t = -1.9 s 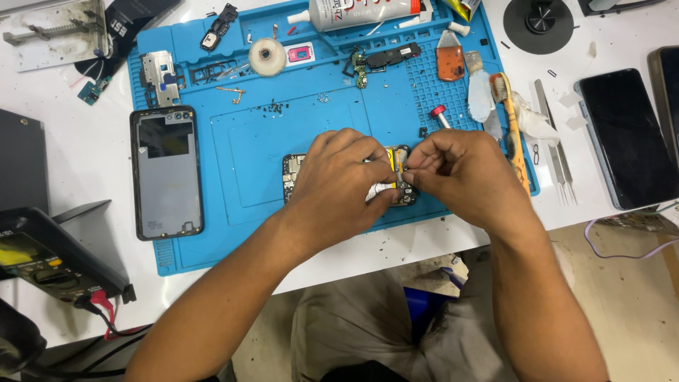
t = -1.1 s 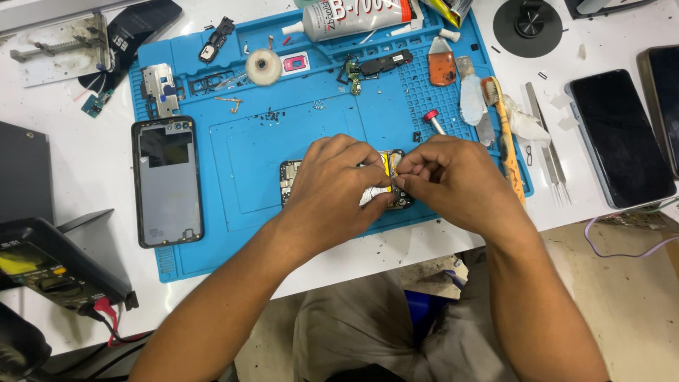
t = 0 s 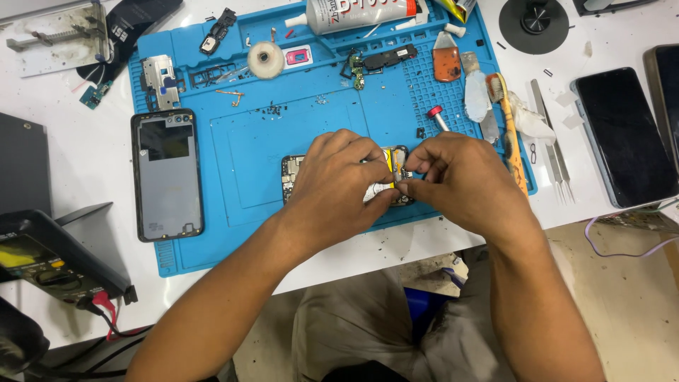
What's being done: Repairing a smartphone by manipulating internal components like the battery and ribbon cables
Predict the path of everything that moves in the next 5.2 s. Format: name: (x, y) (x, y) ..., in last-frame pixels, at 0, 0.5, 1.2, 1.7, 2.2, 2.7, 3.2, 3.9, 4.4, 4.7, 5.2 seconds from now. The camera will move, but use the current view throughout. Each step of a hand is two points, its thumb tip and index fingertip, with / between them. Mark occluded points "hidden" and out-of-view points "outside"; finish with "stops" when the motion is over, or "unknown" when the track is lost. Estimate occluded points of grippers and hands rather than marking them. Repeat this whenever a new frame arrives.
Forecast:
left hand: (389, 190)/(385, 183) (389, 191)/(384, 184) (393, 185)/(388, 183) (392, 185)/(387, 185) (386, 188)/(384, 190) (385, 189)/(386, 188) (387, 183)/(389, 184) (380, 166)/(381, 166) (379, 163)/(383, 157) (382, 184)/(373, 141) (379, 214)/(372, 149)
right hand: (411, 185)/(412, 169) (408, 188)/(409, 186) (417, 201)/(409, 188) (418, 211)/(405, 200) (425, 211)/(408, 203) (412, 216)/(411, 210) (416, 203)/(413, 204) (417, 211)/(403, 197) (410, 213)/(408, 214) (410, 213)/(411, 216) (426, 220)/(409, 203)

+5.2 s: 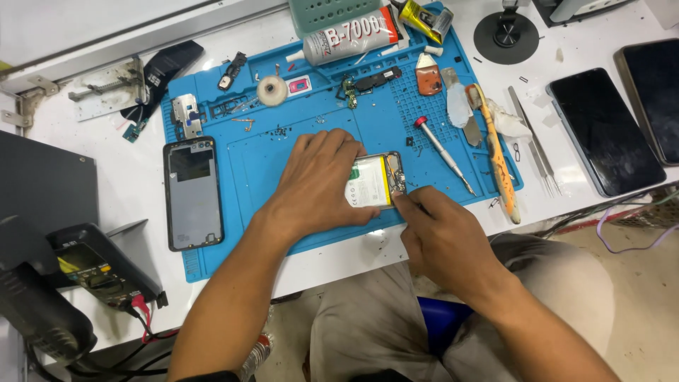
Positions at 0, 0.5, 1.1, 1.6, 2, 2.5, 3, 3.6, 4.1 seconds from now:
opened smartphone with exposed battery: (347, 185) (347, 180) (350, 169) (353, 171) (351, 171) (355, 171) (367, 166) (390, 184) (395, 188)
left hand: (372, 212)/(362, 156) (376, 206)/(362, 150) (376, 198)/(358, 141) (377, 199)/(363, 143) (377, 200)/(361, 143) (381, 197)/(362, 141) (401, 185)/(361, 123) (356, 139)/(366, 151) (372, 158)/(358, 125)
right hand: (415, 215)/(399, 201) (476, 189)/(459, 170) (445, 217)/(437, 170) (442, 214)/(440, 180) (449, 209)/(441, 192) (440, 228)/(446, 195) (398, 178)/(388, 164) (406, 146)/(393, 147) (411, 156)/(390, 151)

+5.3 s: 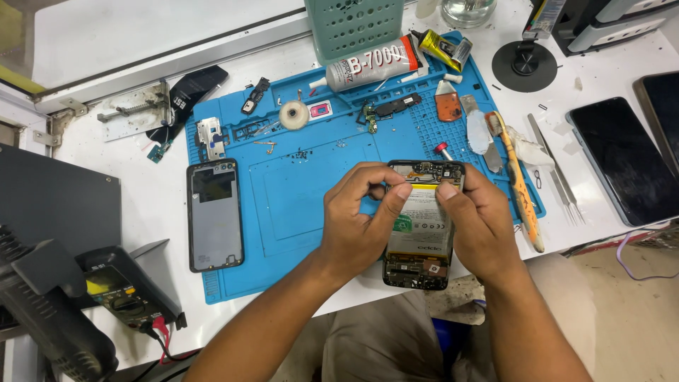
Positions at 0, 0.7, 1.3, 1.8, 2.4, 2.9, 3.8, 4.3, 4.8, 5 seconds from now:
opened smartphone with exposed battery: (422, 224) (425, 224) (429, 226) (429, 228) (431, 230) (435, 234) (436, 241) (429, 234) stops
left hand: (405, 182)/(402, 179) (408, 190)/(405, 187) (413, 203)/(413, 200) (416, 207)/(416, 202) (418, 212)/(418, 208) (424, 221)/(422, 212) (425, 219)/(424, 212) (417, 207)/(414, 201) (419, 208)/(417, 203) (420, 209)/(419, 204)
right hand: (442, 180)/(428, 197) (444, 185)/(434, 205) (452, 186)/(441, 206) (460, 192)/(446, 208) (465, 197)/(453, 212) (470, 203)/(454, 210) (467, 209)/(456, 212) (455, 202)/(444, 211) stops

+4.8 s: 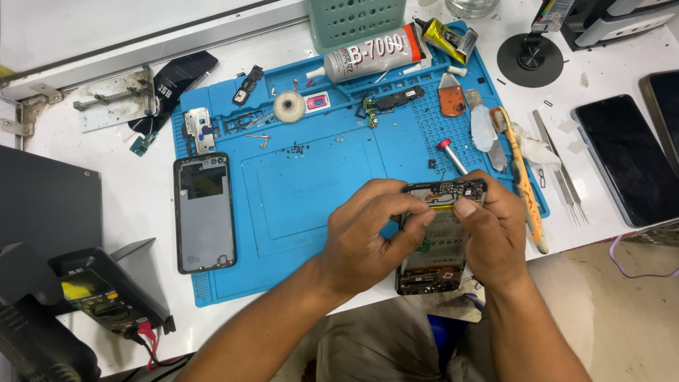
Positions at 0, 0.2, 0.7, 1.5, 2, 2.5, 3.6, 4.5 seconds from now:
opened smartphone with exposed battery: (437, 237) (438, 238) (435, 237) (438, 239) (432, 210) (396, 185) (382, 212) (374, 216)
left hand: (427, 211)/(427, 206) (428, 212)/(427, 207) (423, 210)/(422, 204) (428, 211)/(424, 204) (432, 214)/(389, 144) (411, 220)/(390, 139) (377, 246)/(406, 181) (374, 254)/(396, 187)
right hand: (460, 204)/(449, 209) (464, 206)/(450, 209) (460, 206)/(447, 210) (461, 205)/(449, 208) (463, 179)/(453, 183) (448, 197)/(451, 166) (648, 175)/(648, 151) (619, 173)/(623, 158)

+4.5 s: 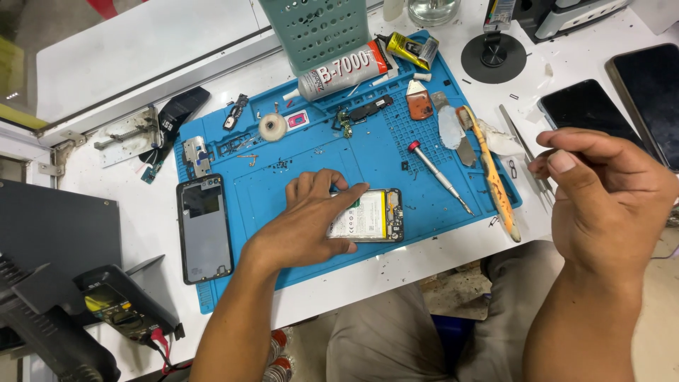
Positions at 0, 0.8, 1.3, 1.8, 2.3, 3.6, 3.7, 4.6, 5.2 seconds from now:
black plastic loudspeaker module: (236, 112) (233, 112) (228, 113) (409, 186) (394, 215) stops
left hand: (354, 252)/(369, 188) (245, 132)/(243, 118) (222, 127)/(231, 127) (401, 203)/(397, 192) (390, 186)/(386, 173) (372, 208)/(381, 194) (372, 209)/(381, 194) (389, 244)/(387, 192) (390, 244)/(386, 190)
right hand: (555, 154)/(560, 140) (592, 149)/(584, 136) (586, 152)/(583, 142) (434, 200)/(440, 151) (403, 228)/(401, 202) (404, 246)/(395, 207) (404, 246)/(393, 207) (401, 240)/(393, 210) (399, 240)/(396, 217)

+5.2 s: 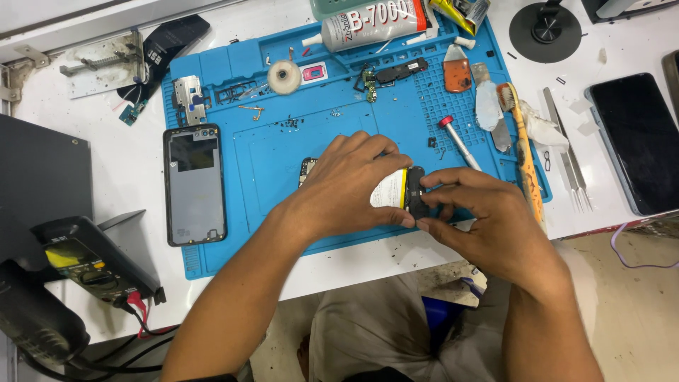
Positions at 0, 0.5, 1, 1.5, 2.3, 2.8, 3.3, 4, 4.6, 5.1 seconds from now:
left hand: (410, 227)/(412, 167) (412, 225)/(412, 168) (407, 225)/(417, 177) (404, 206)/(416, 181) (407, 209)/(409, 182) (406, 215)/(411, 166) (411, 217)/(407, 177) (417, 179)/(412, 168) (418, 154)/(418, 149) (418, 152)/(418, 151)
right hand: (423, 225)/(423, 198) (422, 225)/(422, 203) (420, 222)/(416, 199) (417, 224)/(411, 196) (420, 209)/(409, 205) (423, 212)/(414, 199) (425, 209)/(416, 185) (428, 210)/(419, 178) (598, 216)/(593, 215) (599, 264)/(597, 267)

